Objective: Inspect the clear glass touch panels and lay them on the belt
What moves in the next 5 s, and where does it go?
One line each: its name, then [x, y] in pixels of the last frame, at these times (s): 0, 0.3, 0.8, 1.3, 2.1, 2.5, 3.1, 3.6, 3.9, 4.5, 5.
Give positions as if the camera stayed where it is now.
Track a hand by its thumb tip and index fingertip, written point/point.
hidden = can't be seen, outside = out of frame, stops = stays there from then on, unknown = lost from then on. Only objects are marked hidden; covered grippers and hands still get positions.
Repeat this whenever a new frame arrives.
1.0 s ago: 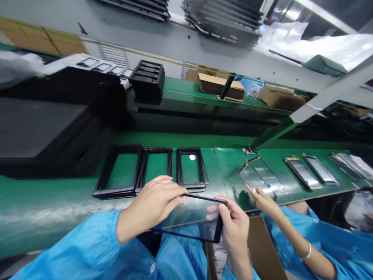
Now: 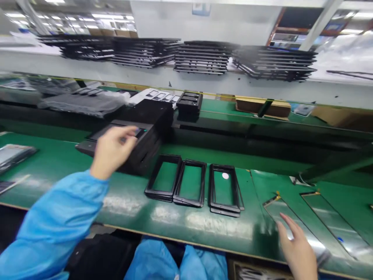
black-bordered glass touch panel with frame: [119, 132] [161, 142] stops
black-bordered glass touch panel: [294, 228] [294, 237] [307, 240] [265, 236] [268, 235] [255, 223] [244, 218] [249, 240] [253, 242] [243, 242] [245, 239]
thin black plastic frame: hidden [189, 181] [205, 192] [222, 212] [225, 214] [228, 227] [227, 228] [226, 245] stops
left hand: [138, 139]/[139, 132] [188, 162]/[187, 159] [200, 171]/[202, 160] [211, 197]/[213, 183] [212, 199]/[216, 187] [216, 201]/[218, 186] [215, 199]/[215, 184] [210, 212]/[214, 199] [216, 215]/[220, 202] [213, 215]/[215, 208] [223, 233]/[235, 209]
right hand: [275, 221]/[280, 217] [265, 248]/[274, 233] [300, 262]/[299, 254] [243, 231]/[249, 214] [246, 233]/[251, 216] [241, 233]/[250, 215] [241, 232]/[252, 214] [256, 219]/[251, 215] [254, 221]/[247, 217] [252, 213]/[245, 218] [236, 223]/[232, 213]

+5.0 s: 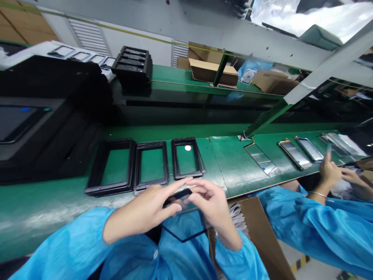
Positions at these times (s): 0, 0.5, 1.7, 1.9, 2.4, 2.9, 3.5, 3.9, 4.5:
black-bordered glass touch panel: [184, 215] [181, 198] [187, 206] [179, 208] [184, 214] [190, 214] [192, 205] [130, 182] outside
thin black plastic frame: [184, 215] [180, 199] [187, 206] [179, 208] [184, 215] [189, 214] [192, 205] [139, 179] [2, 84]
left hand: [180, 206]/[191, 179] [164, 184]/[160, 172] [179, 188]/[183, 187] [184, 193]/[195, 184] [183, 189]/[184, 180] [182, 202]/[190, 184] [181, 189]/[187, 175] [134, 160]/[138, 135] outside
right hand: [191, 192]/[187, 185] [222, 178]/[212, 187] [213, 189]/[209, 186] [201, 193]/[197, 180] [215, 181]/[206, 196] [209, 187]/[196, 189] [216, 190]/[214, 187] [207, 190]/[203, 172] [218, 183]/[214, 177]

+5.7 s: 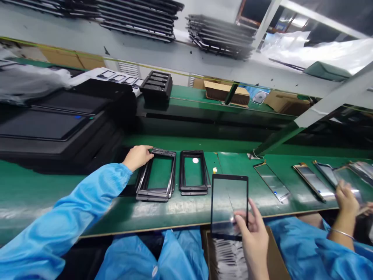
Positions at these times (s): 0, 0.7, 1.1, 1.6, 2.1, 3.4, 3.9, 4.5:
black-bordered glass touch panel: [230, 206] [190, 213] [188, 213] [186, 207] [185, 204] [184, 216] [188, 209] [189, 215]
thin black plastic frame: [157, 173] [173, 184] [175, 185] [180, 205] [186, 206] [183, 218] [186, 212] [189, 218]
left hand: [152, 155]/[153, 150] [160, 171]/[164, 158] [163, 179]/[167, 165] [168, 183]/[171, 167] [171, 181]/[173, 167] [180, 201]/[188, 184] [171, 190]/[167, 182] [183, 198]/[189, 194]
right hand: [239, 214]/[250, 201] [200, 205]/[207, 187] [198, 207]/[205, 189] [197, 207]/[208, 190] [198, 208]/[208, 190] [203, 198]/[194, 194] [225, 194]/[217, 208] [214, 204]/[213, 200]

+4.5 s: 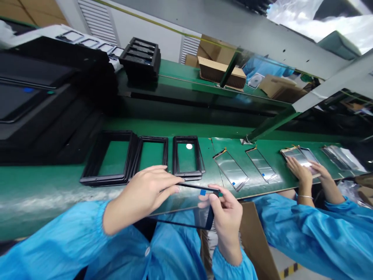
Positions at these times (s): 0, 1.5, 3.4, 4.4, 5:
black-bordered glass touch panel: [184, 206] [191, 206] outside [43, 42] [43, 42]
thin black plastic frame: [184, 206] [185, 205] [53, 41] hidden hidden
black-bordered glass touch panel: [231, 170] [231, 170] [229, 168] [212, 183] [194, 200]
thin black plastic frame: [187, 156] [187, 156] [187, 156] [184, 157] [192, 190]
left hand: [176, 188]/[182, 182] [177, 185]/[180, 175] [111, 80]/[114, 81] [180, 138]/[179, 134] [179, 178]/[182, 161]
right hand: [210, 191]/[207, 186] [229, 180]/[213, 176] [225, 177]/[227, 172] unknown

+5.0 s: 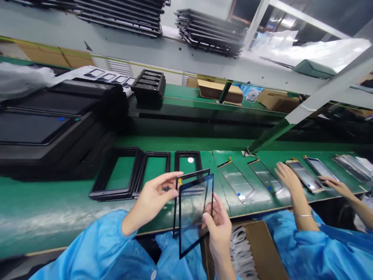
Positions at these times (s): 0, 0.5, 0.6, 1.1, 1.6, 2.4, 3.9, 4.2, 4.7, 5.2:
black-bordered glass touch panel: [196, 215] [193, 223] [193, 225] [198, 216] [196, 215] [191, 227] [185, 214] [186, 222] [184, 226] [190, 228]
thin black plastic frame: [191, 202] [191, 197] [191, 198] [194, 208] [195, 215] [190, 228] [184, 215] [186, 224] [184, 228] [187, 230]
left hand: [180, 190]/[182, 174] [177, 189]/[179, 174] [177, 189]/[179, 175] [179, 191]/[182, 177] [180, 191]/[182, 176] [179, 202]/[181, 188] [171, 192]/[171, 175] [183, 202]/[189, 201] [183, 198]/[189, 192] [184, 208]/[188, 190]
right hand: [205, 212]/[212, 195] [202, 215]/[208, 197] [202, 215]/[208, 197] [208, 216]/[216, 199] [207, 216]/[215, 198] [217, 197]/[212, 191] [217, 205]/[215, 200] [213, 208]/[210, 204] [217, 198]/[205, 198] [208, 202]/[198, 210]

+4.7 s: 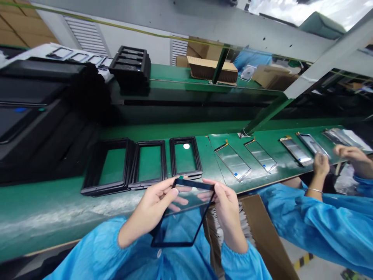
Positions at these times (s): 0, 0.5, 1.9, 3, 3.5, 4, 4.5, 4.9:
black-bordered glass touch panel: [183, 212] [191, 213] [87, 199] outside stops
thin black plastic frame: [183, 212] [188, 214] [116, 186] hidden hidden hidden hidden hidden
black-bordered glass touch panel: [233, 162] [233, 162] [233, 162] [228, 182] [238, 193] [196, 196] [193, 195] [190, 197]
thin black plastic frame: [185, 157] [185, 157] [185, 157] [185, 158] [185, 157] [186, 181] [188, 194] [191, 196]
left hand: [180, 185]/[185, 179] [181, 195]/[184, 177] [90, 199]/[99, 185] [177, 143]/[174, 140] [177, 141]/[177, 135] [171, 170]/[173, 155] [171, 177]/[173, 161] [171, 176]/[173, 161]
right hand: [215, 182]/[202, 182] [206, 186]/[196, 195] [183, 175]/[187, 158] [222, 197]/[228, 186] [248, 197]/[253, 184] [205, 194]/[211, 177] [202, 197]/[210, 179] [202, 198]/[210, 181]

